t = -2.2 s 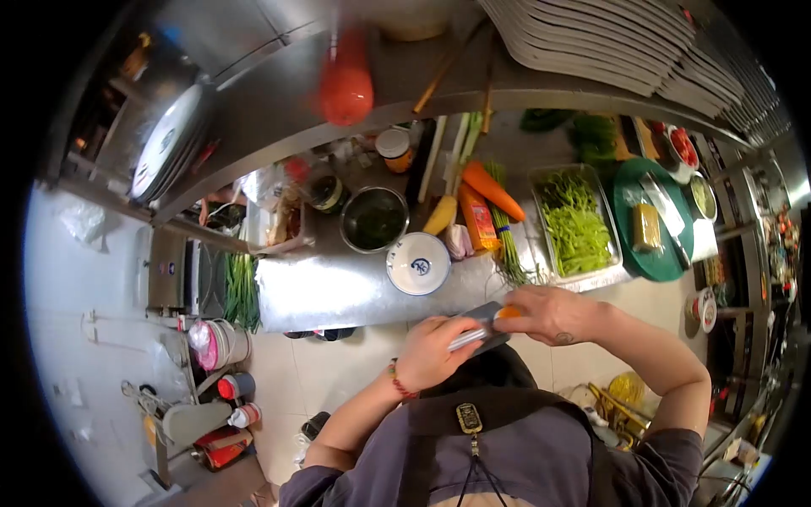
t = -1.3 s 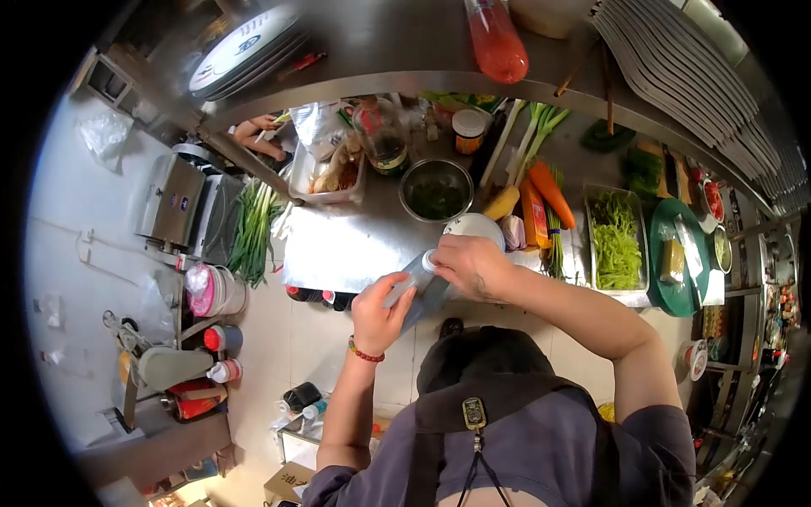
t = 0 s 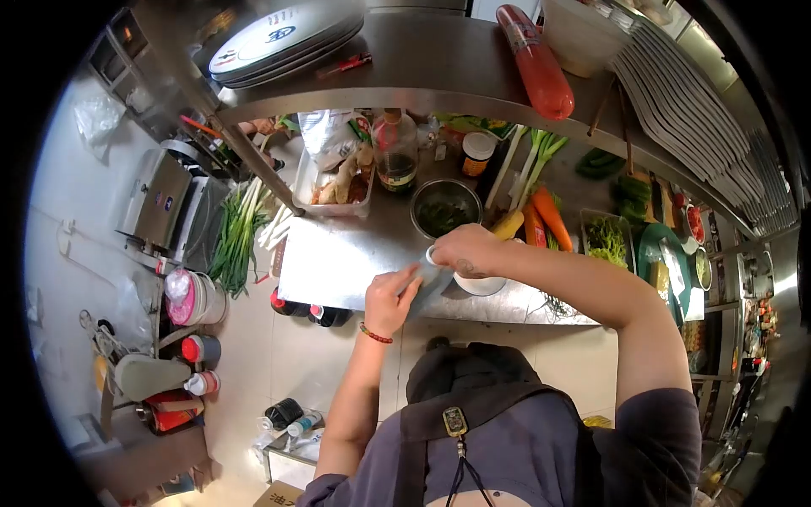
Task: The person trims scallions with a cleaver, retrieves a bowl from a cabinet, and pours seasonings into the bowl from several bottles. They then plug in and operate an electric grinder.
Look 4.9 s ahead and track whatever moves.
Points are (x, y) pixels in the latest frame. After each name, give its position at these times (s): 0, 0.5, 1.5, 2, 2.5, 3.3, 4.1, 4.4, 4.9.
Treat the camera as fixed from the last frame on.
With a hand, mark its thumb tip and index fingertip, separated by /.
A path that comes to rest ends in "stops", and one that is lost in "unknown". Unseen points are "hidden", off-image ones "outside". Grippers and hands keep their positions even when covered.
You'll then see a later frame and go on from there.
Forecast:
plastic jug of dark sauce: (424, 283) (427, 280) (443, 309) (437, 313) (428, 314) (431, 308) (445, 285) (443, 274) (389, 273)
orange jug cap: hidden (458, 252) (485, 318) hidden hidden hidden hidden (510, 288) (407, 262)
left hand: (420, 284)/(418, 271) (424, 282)/(421, 268) (450, 292)/(446, 278) (466, 280)/(460, 272) (459, 280)/(452, 275) (466, 270)/(460, 263) (463, 270)/(459, 261) (446, 267)/(447, 253) (378, 269)/(377, 257)
right hand: (450, 271)/(454, 265) (458, 236)/(469, 250) (474, 324)/(475, 285) (455, 324)/(461, 290) (449, 325)/(450, 298) (450, 320)/(446, 295) (465, 313)/(466, 294) (507, 291)/(512, 267) (413, 272)/(413, 256)

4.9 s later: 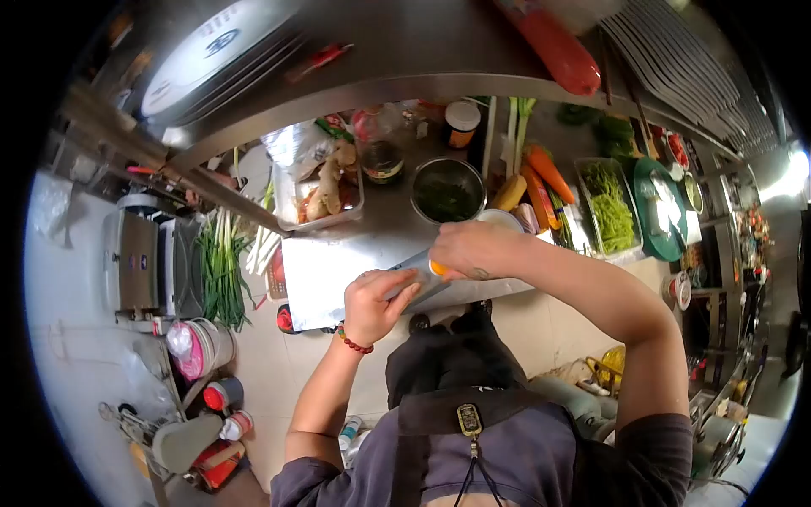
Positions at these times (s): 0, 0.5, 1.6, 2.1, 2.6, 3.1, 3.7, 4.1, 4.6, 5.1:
plastic jug of dark sauce: (417, 280) (382, 256) (389, 187) stops
orange jug cap: (437, 266) (400, 231) (378, 150) stops
small clear glass bottle: hidden hidden hidden (488, 224) (500, 278) (492, 283) (473, 254) (477, 249) (481, 247) (484, 246)
small yellow bottle cap: hidden hidden hidden (507, 220) (507, 253) (506, 279) (549, 250) (547, 258) (542, 258) (538, 262)
left hand: (416, 286)/(411, 274) (376, 259)/(369, 249) (383, 181)/(357, 169) (484, 236)/(476, 212) (488, 293)/(496, 267) (488, 296)/(494, 271) (470, 266)/(470, 246) (473, 259)/(475, 242) stops
right hand: (450, 277)/(445, 260) (398, 246)/(403, 225) (457, 126)/(458, 120) (507, 230)/(510, 216) (520, 280)/(529, 273) (524, 288)/(531, 275) (549, 260)/(552, 243) (547, 268)/(551, 254) (541, 268)/(546, 255) (538, 271)/(543, 258)

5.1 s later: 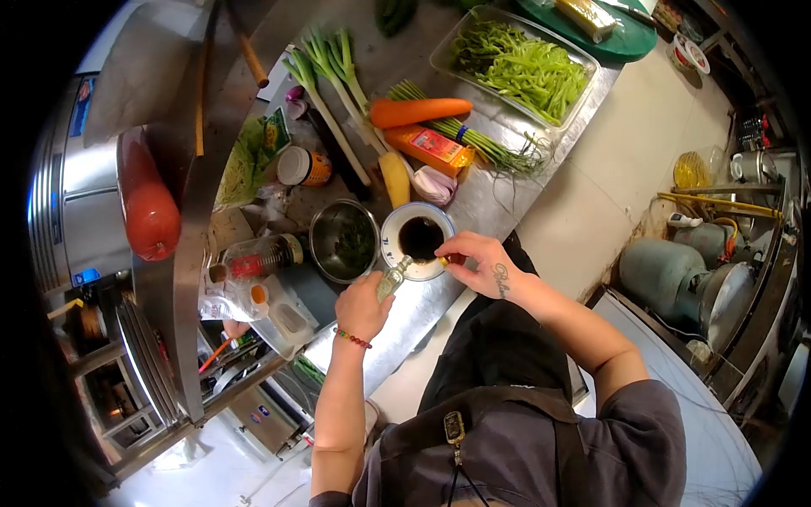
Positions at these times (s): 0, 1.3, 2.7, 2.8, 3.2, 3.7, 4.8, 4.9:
white bowl with blue pattern: (418, 241) (418, 241) (418, 241) (418, 241) (418, 241) (418, 241) (657, 59) (687, 36)
small clear glass bottle: (392, 280) (384, 309) (317, 216) (304, 211) hidden hidden hidden hidden
small yellow bottle cap: (442, 261) (385, 298) (318, 197) hidden hidden hidden hidden hidden
left hand: (390, 298)/(381, 278) (393, 325)/(383, 295) (339, 222)/(321, 200) (315, 210)/(293, 199) (286, 203)/(286, 208) (428, 294)/(432, 291) (670, 80)/(654, 69) (696, 48)/(680, 36)
right hand: (453, 267)/(443, 254) (402, 296)/(383, 290) (332, 199)/(318, 186) (319, 189)/(295, 154) (513, 162)/(479, 179) (602, 232)/(559, 234) (757, 107)/(745, 98) (760, 99)/(750, 90)

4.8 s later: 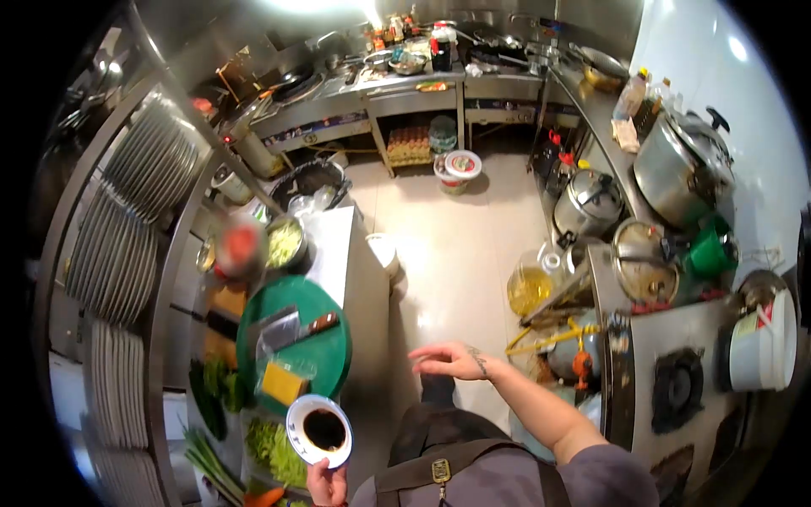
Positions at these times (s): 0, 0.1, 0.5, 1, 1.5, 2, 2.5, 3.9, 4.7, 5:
white bowl with blue pattern: (319, 431) (328, 365) (364, 149) (355, 82) (329, 63) (326, 54) (327, 49) (342, 41) (346, 36) (347, 34)
large sauce bottle with red handle: hidden hidden hidden hidden (397, 32) (397, 32) (397, 32) (397, 32) (394, 31) (380, 20)
left hand: (325, 462)/(323, 441) (327, 399)/(322, 377) (355, 172)/(351, 162) (344, 91)/(344, 93) (324, 68)/(321, 71) (321, 57)/(320, 60) (322, 53)/(323, 55) (339, 46)/(339, 47) (341, 41)/(342, 42) (343, 39)/(344, 40)
right hand: (427, 366)/(415, 360) (450, 303)/(439, 296) (542, 218)/(541, 222) (463, 93)/(466, 93) (401, 30)/(408, 29) (366, 35)/(380, 31) (375, 40)/(383, 35) (368, 39)/(373, 33) (390, 23)/(393, 23) (371, 16)/(374, 13)

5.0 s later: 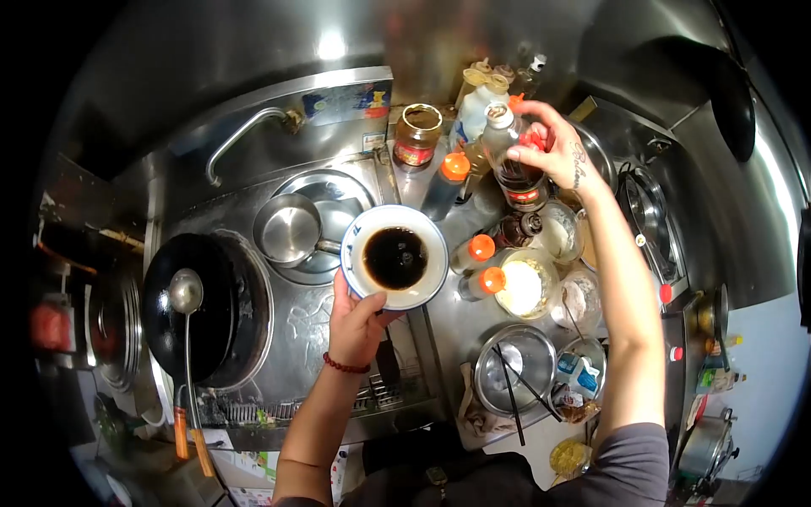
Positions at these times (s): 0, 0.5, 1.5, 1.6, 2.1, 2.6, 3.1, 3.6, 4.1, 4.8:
white bowl with blue pattern: (394, 257) (386, 245) (387, 250) (391, 250) (406, 245) (385, 278) (395, 315) (417, 322) (382, 325) (395, 310)
large sauce bottle with red handle: (516, 161) (474, 196) (468, 199) (472, 199) (493, 173) (504, 165) (505, 172) stops
translucent squeeze bottle with orange cap: (482, 284) (482, 284) (482, 284) (482, 284) (482, 284) (482, 284) (482, 284) (486, 282) (471, 287) (480, 253)
left hand: (381, 295)/(360, 256) (379, 283)/(353, 246) (381, 287)/(355, 247) (385, 287)/(359, 247) (398, 285)/(374, 244) (375, 321)/(352, 278) (381, 358)/(365, 320) (401, 361)/(392, 324) (372, 361)/(354, 323) (382, 347)/(364, 305)
right hand: (512, 156)/(516, 124) (473, 221)/(446, 173) (472, 226)/(438, 184) (476, 227)/(441, 188) (493, 206)/(469, 144) (521, 163)/(523, 125) (559, 195)/(562, 173) (483, 298)/(508, 269) (456, 293)/(480, 277) (466, 266)/(455, 251)

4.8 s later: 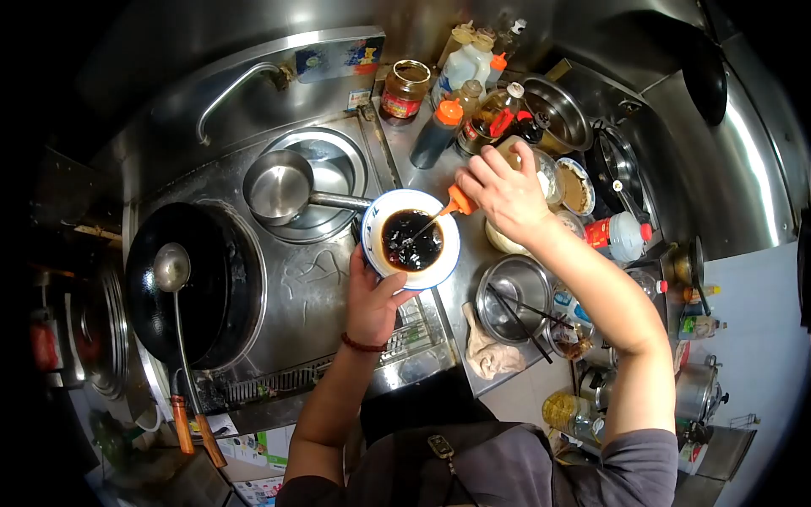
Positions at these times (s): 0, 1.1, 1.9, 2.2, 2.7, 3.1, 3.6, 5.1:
white bowl with blue pattern: (411, 240) outside outside hidden hidden hidden hidden hidden
left hand: (401, 277)/(377, 239) outside outside unknown
right hand: (479, 190)/(468, 176) (399, 199)/(441, 178) unknown

